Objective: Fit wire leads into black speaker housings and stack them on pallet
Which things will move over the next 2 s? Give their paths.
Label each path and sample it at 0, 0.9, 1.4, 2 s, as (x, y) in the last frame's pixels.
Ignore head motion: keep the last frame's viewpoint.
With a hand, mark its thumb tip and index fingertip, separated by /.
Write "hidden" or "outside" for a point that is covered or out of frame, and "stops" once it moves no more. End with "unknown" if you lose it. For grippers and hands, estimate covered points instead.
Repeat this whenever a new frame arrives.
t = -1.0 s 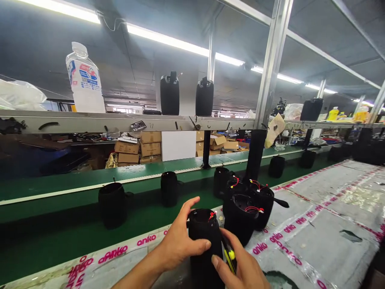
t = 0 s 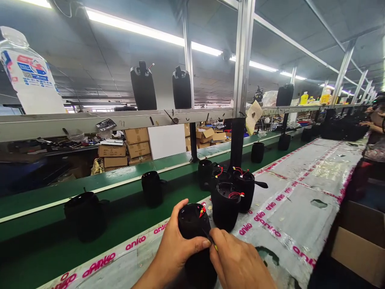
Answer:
black speaker housing with wire leads: (197, 243) (199, 240) (194, 241) (173, 243)
yellow and black utility knife: (212, 242) (214, 242) (227, 251) (194, 261)
left hand: (208, 241)/(188, 202) (208, 236)/(187, 203) (190, 223)/(187, 201) (167, 226)/(169, 207)
right hand: (219, 243)/(211, 247) (221, 247)/(215, 251) (218, 250)/(213, 237) (192, 275)/(183, 243)

